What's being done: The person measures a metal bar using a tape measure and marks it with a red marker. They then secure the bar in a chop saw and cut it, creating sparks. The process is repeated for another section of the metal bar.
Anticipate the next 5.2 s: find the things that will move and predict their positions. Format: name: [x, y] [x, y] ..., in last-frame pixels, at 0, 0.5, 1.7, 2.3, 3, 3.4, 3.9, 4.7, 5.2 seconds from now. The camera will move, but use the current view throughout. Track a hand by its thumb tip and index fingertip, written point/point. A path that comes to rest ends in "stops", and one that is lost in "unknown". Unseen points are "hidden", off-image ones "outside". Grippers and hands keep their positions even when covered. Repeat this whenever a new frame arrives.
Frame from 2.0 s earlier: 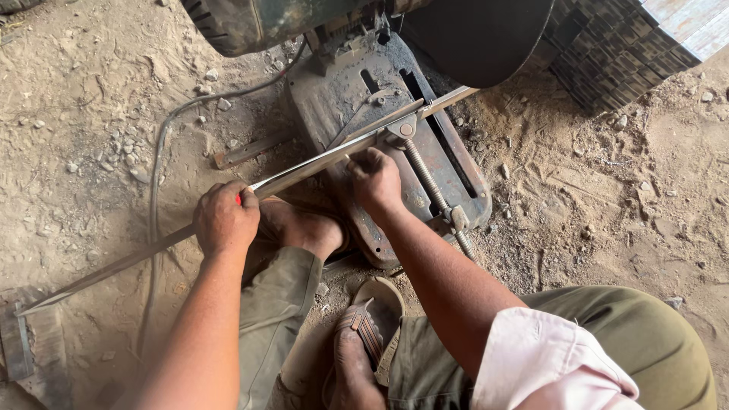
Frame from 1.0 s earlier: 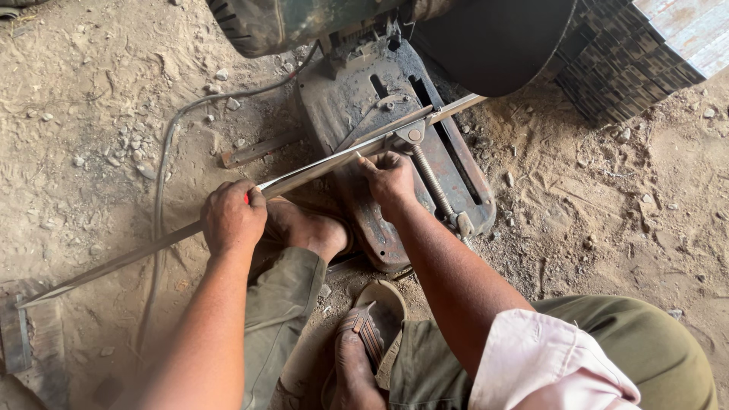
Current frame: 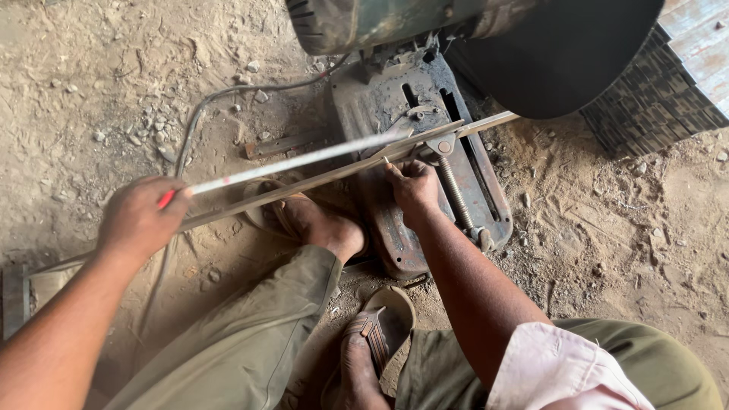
red tape measure: [166, 199] [157, 220] [185, 211] [203, 212] [203, 216] [113, 247] [90, 261] [94, 257] [97, 256]
small thin marker stick: [387, 163] [388, 159] [336, 204] [315, 187] stops
left hand: [187, 195]/[184, 187] [173, 215]/[171, 210] [188, 210]/[192, 211] [200, 209]/[198, 211] [196, 217]/[198, 222] [124, 244]/[125, 241] [102, 255]/[103, 250] [106, 254]/[108, 248] [109, 254]/[110, 251]
right hand: [387, 163]/[389, 172] [387, 162]/[393, 171] [335, 210]/[343, 208] [316, 196]/[315, 183] stops

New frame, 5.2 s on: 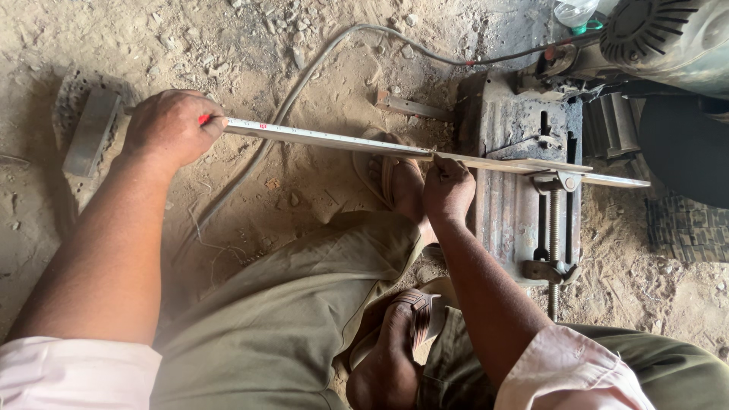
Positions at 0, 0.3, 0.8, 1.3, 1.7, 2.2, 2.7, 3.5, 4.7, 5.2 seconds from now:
red tape measure: [206, 120] [210, 120] [215, 119] [213, 117] [214, 118] [215, 120] [165, 100] [241, 110] [277, 128] [281, 130]
small thin marker stick: [435, 156] [436, 158] [402, 154] [365, 150] [355, 145] [352, 144] [350, 148] [343, 147] hidden [346, 139]
left hand: [222, 124]/[217, 121] [225, 124]/[218, 121] [226, 128]/[223, 127] [225, 129]/[221, 126] [228, 126]/[223, 124] [229, 129]/[224, 126] [189, 92]/[185, 91] [239, 109]/[242, 114] [265, 128]/[271, 126] [267, 135]/[271, 131]
right hand: [436, 166]/[435, 155] [437, 165]/[435, 164] [430, 165]/[426, 162] [366, 158]/[372, 162] [354, 152]/[361, 158] [351, 150]/[358, 156] [351, 155]/[359, 160] [344, 153]/[351, 157] [360, 127]/[352, 128] [329, 140]/[331, 135]

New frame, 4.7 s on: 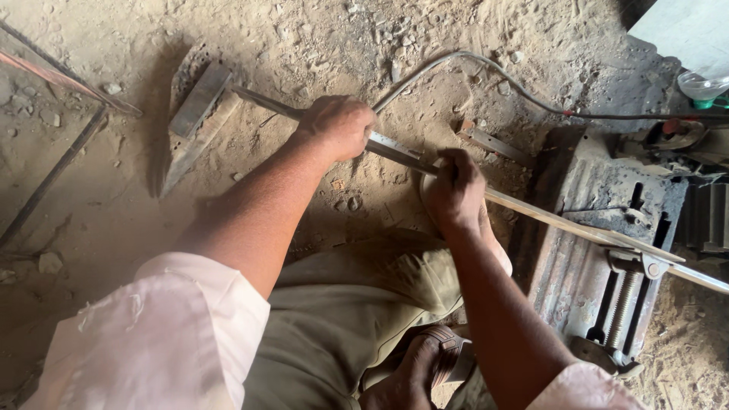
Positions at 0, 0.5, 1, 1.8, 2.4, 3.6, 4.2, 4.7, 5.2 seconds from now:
red tape measure: [369, 136] [372, 138] [285, 105] [290, 107] [293, 104] [284, 97] [323, 181] [364, 200] [374, 206]
small thin marker stick: hidden [432, 163] [436, 162] [434, 161] hidden hidden hidden [334, 132] [332, 132]
left hand: [359, 133]/[364, 133] [358, 140]/[363, 137] [279, 105]/[280, 106] [280, 109]/[280, 104] [282, 109]/[277, 106] [276, 107]/[271, 113] [298, 155]/[308, 157] [337, 178]/[350, 180] [348, 169]/[358, 171]
right hand: [449, 155]/[440, 154] [415, 159]/[418, 155] [416, 164]/[419, 157] [413, 164]/[418, 156] [370, 144]/[361, 146] [347, 135]/[343, 134] [344, 134]/[343, 133] [341, 139]/[339, 135] [339, 140]/[336, 134]

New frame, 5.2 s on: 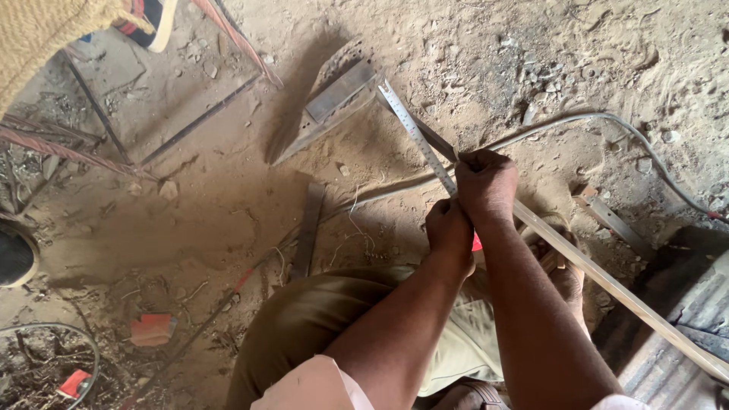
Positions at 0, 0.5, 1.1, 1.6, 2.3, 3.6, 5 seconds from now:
red tape measure: [474, 239] [478, 235] [486, 230] [490, 227] [485, 209] hidden hidden
small thin marker stick: [457, 155] hidden hidden hidden hidden outside outside
left hand: [461, 195]/[469, 199] [469, 193]/[478, 193] [470, 192]/[481, 204] [471, 188]/[482, 195] [457, 176]/[470, 189] [502, 330]/[526, 312] [512, 349]/[527, 322]
right hand: [461, 165]/[460, 158] [459, 166]/[459, 160] [461, 165]/[461, 158] [464, 163]/[460, 156] [601, 265]/[607, 273] outside outside

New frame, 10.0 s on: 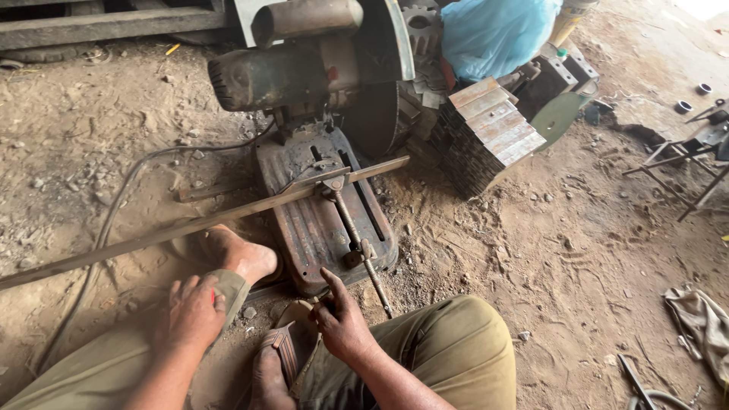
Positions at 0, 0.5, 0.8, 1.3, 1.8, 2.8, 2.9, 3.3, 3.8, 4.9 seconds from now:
small thin marker stick: [317, 298] [318, 296] [317, 297] [315, 298] [315, 299] [310, 305] stops
right hand: [318, 308]/[322, 270] [318, 304]/[322, 267] [317, 303]/[322, 267] [318, 304]/[320, 271] [316, 307]/[316, 273] [315, 311]/[306, 301] [315, 309]/[307, 297] [315, 316]/[304, 299] [304, 311]/[305, 314] [305, 308]/[307, 316]

